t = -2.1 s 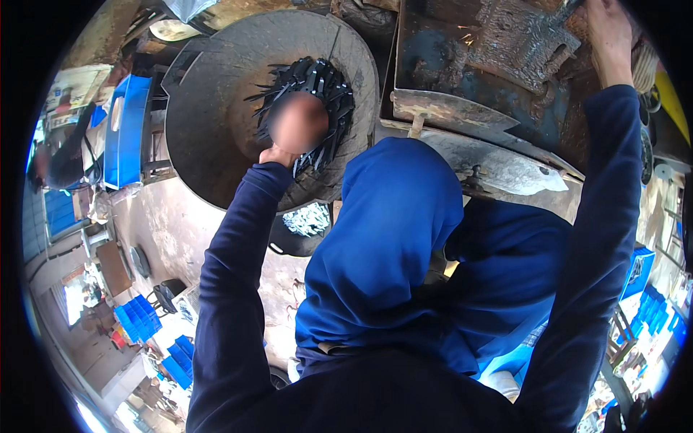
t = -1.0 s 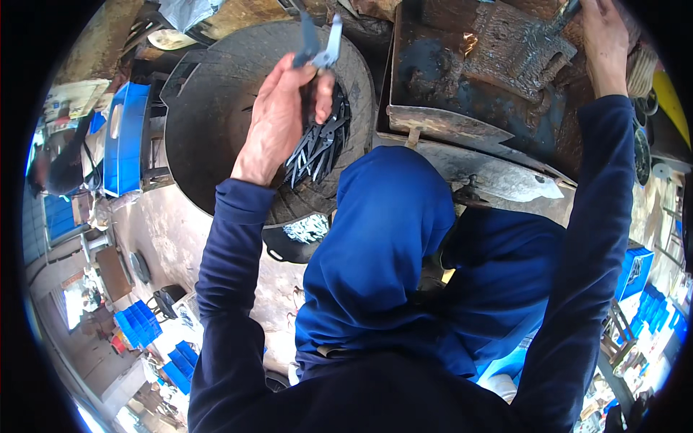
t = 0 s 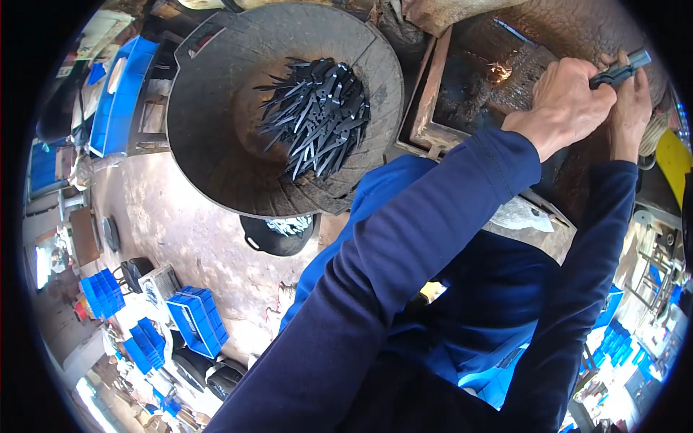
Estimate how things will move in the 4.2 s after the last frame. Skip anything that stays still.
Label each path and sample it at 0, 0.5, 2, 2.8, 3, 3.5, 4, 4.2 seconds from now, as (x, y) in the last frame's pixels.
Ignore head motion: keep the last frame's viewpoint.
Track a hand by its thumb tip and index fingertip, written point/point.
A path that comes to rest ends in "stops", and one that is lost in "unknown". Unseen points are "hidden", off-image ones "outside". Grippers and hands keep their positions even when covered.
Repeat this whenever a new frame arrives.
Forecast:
metal lever handle of the grinding fixture: (632, 62) (634, 63) (634, 61) (625, 58) (620, 114) (549, 244) (527, 249) (527, 242)
bunch of dark plier halves: (609, 76) (614, 74) (607, 75) (609, 68) (601, 60) (561, 73) (528, 94) (532, 80)
left hand: (601, 94)/(593, 97) (604, 88)/(597, 90) (598, 92)/(593, 94) (606, 84)/(595, 71) (593, 75)/(585, 71) (559, 86)/(538, 76) (519, 100)/(506, 92) (523, 85)/(517, 73)
right hand: (621, 59)/(613, 50) (624, 58)/(615, 55) (623, 58)/(617, 54) (618, 55)/(616, 55) (631, 107)/(623, 99) (533, 237)/(548, 217) (531, 246)/(535, 227) (573, 194)/(571, 173)

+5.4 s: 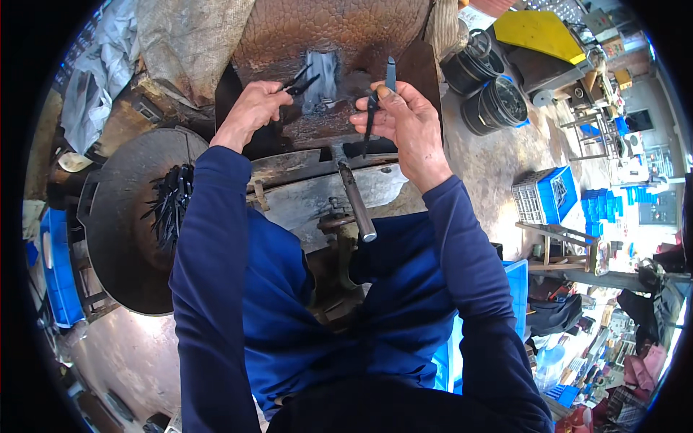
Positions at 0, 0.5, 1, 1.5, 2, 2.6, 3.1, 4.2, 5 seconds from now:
metal lever handle of the grinding fixture: (354, 199) (354, 199) (354, 199) (363, 204) (350, 46) (346, 12) (343, 19) (350, 19) (338, 18)
bunch of dark plier halves: (295, 83) (304, 98) (286, 80) (271, 70) (292, 38) (314, 33) hidden hidden hidden
dark plier half: (375, 103) (384, 110) (395, 137) (390, 85) (384, 32) outside outside outside outside
left hand: (288, 94)/(290, 100) (296, 106)/(302, 104) (280, 89)/(274, 85) (265, 81)/(261, 81) (284, 52)/(286, 53) (310, 54)/(309, 56) (182, 116)/(181, 129) (172, 207)/(161, 201) (180, 215)/(177, 209)
right hand: (385, 89)/(374, 88) (394, 97)/(382, 94) (380, 153)/(372, 141) (371, 195)/(348, 179) (352, 35)/(353, 30) outside/(343, 2) outside (347, 1)/(348, 2) outside/(338, 3)

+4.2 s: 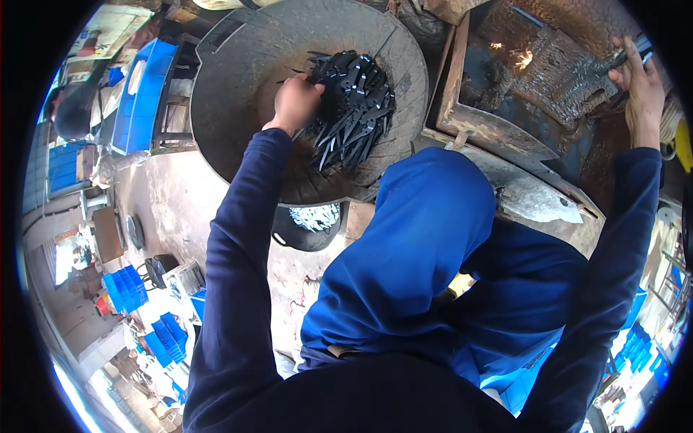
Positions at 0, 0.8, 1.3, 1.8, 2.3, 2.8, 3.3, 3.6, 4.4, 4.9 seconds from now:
bunch of dark plier halves: hidden (332, 91) (334, 81) (354, 71) (416, 55) (597, 52) (627, 60) (626, 53) (615, 50) (613, 50)
left hand: (321, 88)/(309, 76) (328, 101)/(327, 93) (334, 89)/(342, 87) (352, 81)/(369, 92) (420, 66)/(433, 89) (602, 37)/(596, 78) (627, 64)/(627, 82) (617, 56)/(616, 79) (607, 65)/(602, 63) (610, 65)/(603, 64)

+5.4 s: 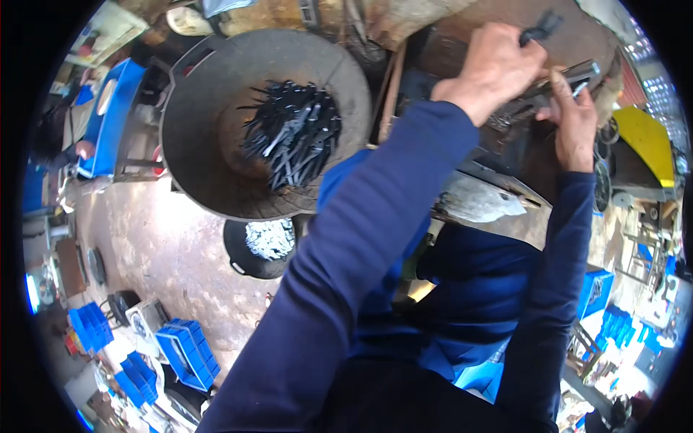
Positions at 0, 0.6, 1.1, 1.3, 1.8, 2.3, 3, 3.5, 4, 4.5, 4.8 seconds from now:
metal lever handle of the grinding fixture: (561, 82) (492, 221) (493, 211) (493, 211) (493, 211) (493, 211) (493, 211) (493, 211) (493, 211) (492, 218) (522, 195)
dark plier half: (579, 88) (500, 217) (544, 150) (550, 138) (563, 135) (565, 140) (572, 148) (559, 162) (547, 191) (555, 158) (559, 136)
bunch of dark plier halves: (536, 32) (503, 62) (483, 88) (495, 67) (524, 75) (481, 97) (468, 93) (474, 81) (461, 65) (457, 65) (466, 49)
dark plier half: hidden hidden hidden hidden (538, 114) (539, 133) (550, 134) (554, 165) (546, 191) hidden hidden
left hand: (535, 51)/(523, 57) (501, 74)/(484, 72) (476, 96)/(463, 90) (494, 84)/(482, 83) (526, 88)/(519, 98) (473, 88)/(470, 94) (457, 95)/(462, 97) (465, 85)/(465, 82) (458, 73)/(449, 66) (448, 71)/(441, 72) (454, 54)/(447, 52)
right hand: (558, 78)/(555, 70) (492, 216)/(487, 201) (531, 136)/(522, 131) (544, 121)/(534, 115) (552, 115)/(545, 108) (561, 122)/(548, 117) (576, 133)/(562, 126) (578, 139)/(563, 133) (534, 181)/(531, 174) (484, 219)/(485, 196) (498, 190)/(509, 169)

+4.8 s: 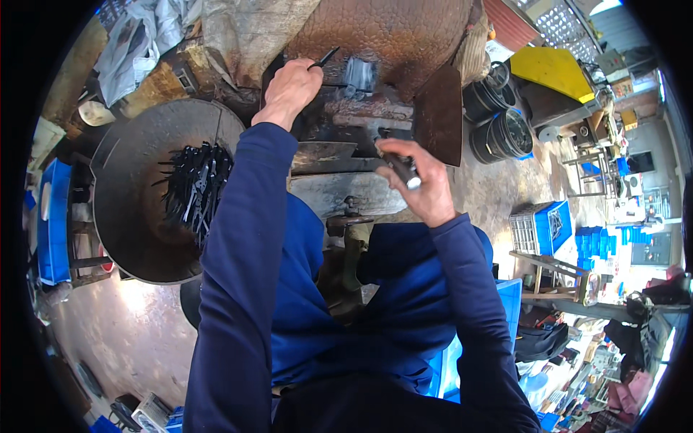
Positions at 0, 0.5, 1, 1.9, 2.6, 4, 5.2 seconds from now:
metal lever handle of the grinding fixture: (400, 167) (399, 62) (390, 30) (391, 34) (383, 33) (413, 15) (404, 19)
dark plier half: (423, 99) (416, 66) (407, 27) (409, 25) (404, 23) hidden (417, 23)
bunch of dark plier halves: (323, 61) (318, 45) (329, 38) (585, 244) hidden (433, 38) (375, 44)
left hand: (312, 70)/(308, 71) (313, 53)/(309, 54) (322, 48)/(320, 52) (562, 243)/(556, 244) (569, 282)/(564, 275) (414, 55)/(412, 65) (368, 62)/(367, 71)
right hand: (380, 173)/(381, 149) (386, 58)/(392, 55) (380, 26)/(386, 26) (385, 23)/(388, 23) (383, 20)/(387, 19) (411, 28)/(407, 20) (398, 24)/(396, 23)

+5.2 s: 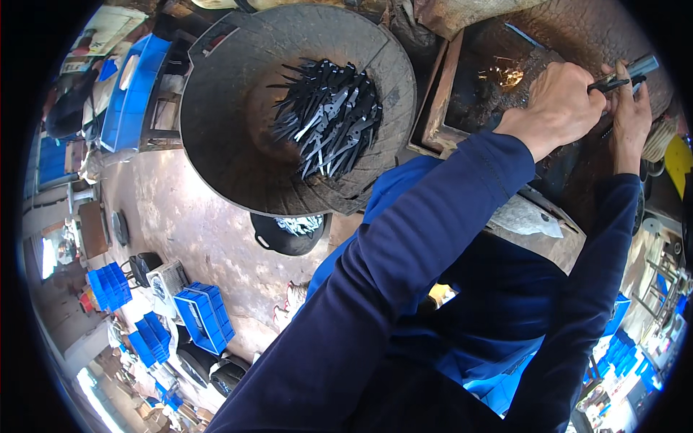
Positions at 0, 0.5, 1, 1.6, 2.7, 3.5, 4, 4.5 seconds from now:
metal lever handle of the grinding fixture: (630, 71) (630, 72) (609, 91) (602, 88) hidden hidden hidden hidden
bunch of dark plier halves: (606, 84) (603, 86) (593, 84) (582, 80) hidden hidden hidden hidden
left hand: (593, 98)/(584, 103) (590, 97)/(583, 99) (590, 82)/(576, 75) (582, 91)/(573, 88) unknown

